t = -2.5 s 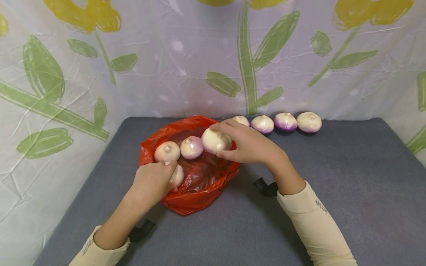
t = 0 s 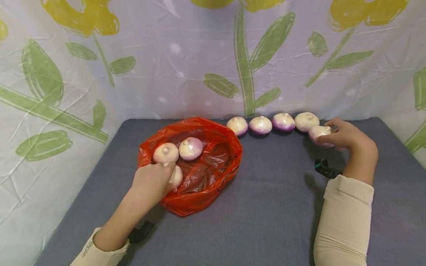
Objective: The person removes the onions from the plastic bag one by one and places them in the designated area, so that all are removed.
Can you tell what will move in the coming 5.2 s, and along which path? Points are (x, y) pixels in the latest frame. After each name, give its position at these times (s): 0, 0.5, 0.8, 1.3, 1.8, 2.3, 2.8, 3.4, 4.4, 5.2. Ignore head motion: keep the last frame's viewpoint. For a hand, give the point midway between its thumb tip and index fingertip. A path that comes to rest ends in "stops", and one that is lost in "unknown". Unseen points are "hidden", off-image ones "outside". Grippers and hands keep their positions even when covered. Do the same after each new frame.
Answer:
white and purple onion: (321, 135) (304, 138) (303, 137) (298, 140) stops
white and purple onion: (174, 177) (174, 177) (174, 177) (174, 177) (174, 177) (174, 177) (174, 177) (165, 178) (165, 181) (166, 182)
left hand: (169, 178) (169, 178) (168, 178) (169, 177) (155, 176) (146, 184) (142, 183) stops
right hand: (315, 133) (296, 136) (299, 135) (293, 133) (274, 122) (254, 123) (209, 148) (168, 178) (164, 180) (166, 181)

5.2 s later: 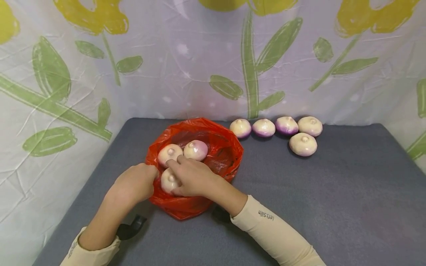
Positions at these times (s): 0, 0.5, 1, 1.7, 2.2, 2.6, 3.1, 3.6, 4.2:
white and purple onion: (171, 181) (177, 178) (190, 173) (212, 159) (228, 148) (246, 138) (258, 134) (257, 138) (253, 145)
right hand: (170, 181) (172, 177) (185, 174) (206, 160) (223, 147) (241, 136) (252, 133) (250, 137) (246, 140)

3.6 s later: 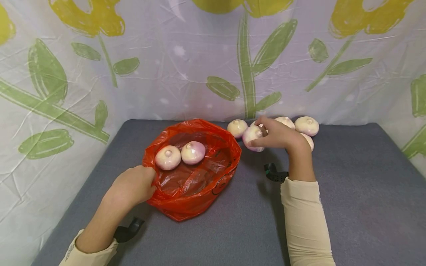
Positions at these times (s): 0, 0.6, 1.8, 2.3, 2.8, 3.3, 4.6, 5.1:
white and purple onion: (254, 138) (250, 145) stops
white and purple onion: (193, 153) (193, 153) (193, 153) (193, 153) (193, 153) (193, 154) (195, 164) (196, 167)
right hand: (248, 137) (244, 141) (241, 127) (209, 134) (191, 153) (191, 159) (190, 166) (189, 167)

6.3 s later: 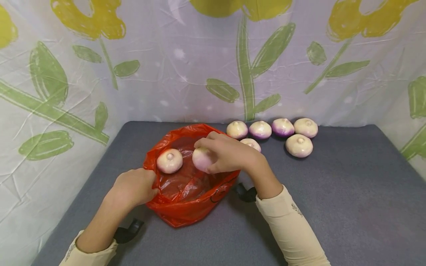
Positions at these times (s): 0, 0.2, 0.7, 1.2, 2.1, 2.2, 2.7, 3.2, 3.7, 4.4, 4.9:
white and purple onion: (204, 159) (207, 157) (218, 150) (232, 147) (256, 142) (259, 142) (270, 143) (271, 144) (272, 145) stops
right hand: (198, 160) (200, 158) (211, 152) (225, 149) (249, 141) (251, 140) (260, 140) stops

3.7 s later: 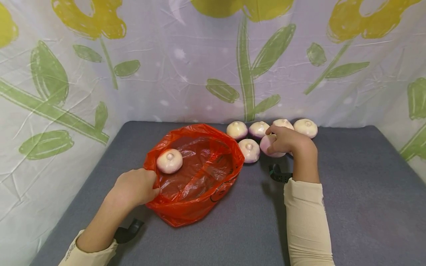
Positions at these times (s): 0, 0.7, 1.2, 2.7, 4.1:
white and purple onion: (170, 161) (170, 161) (170, 161) (169, 163) (183, 184)
right hand: (262, 143) (263, 142) (262, 141) (165, 171) (178, 186)

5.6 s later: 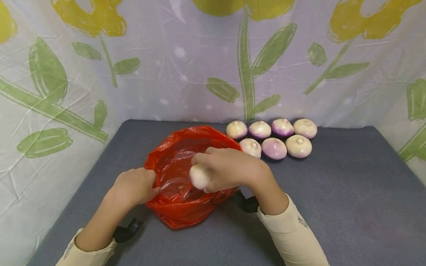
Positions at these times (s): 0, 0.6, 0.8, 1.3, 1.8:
white and purple onion: (201, 176) (218, 174) (231, 174) (260, 175) (277, 172)
right hand: (198, 179) (217, 179) (229, 180) (253, 180) (269, 175)

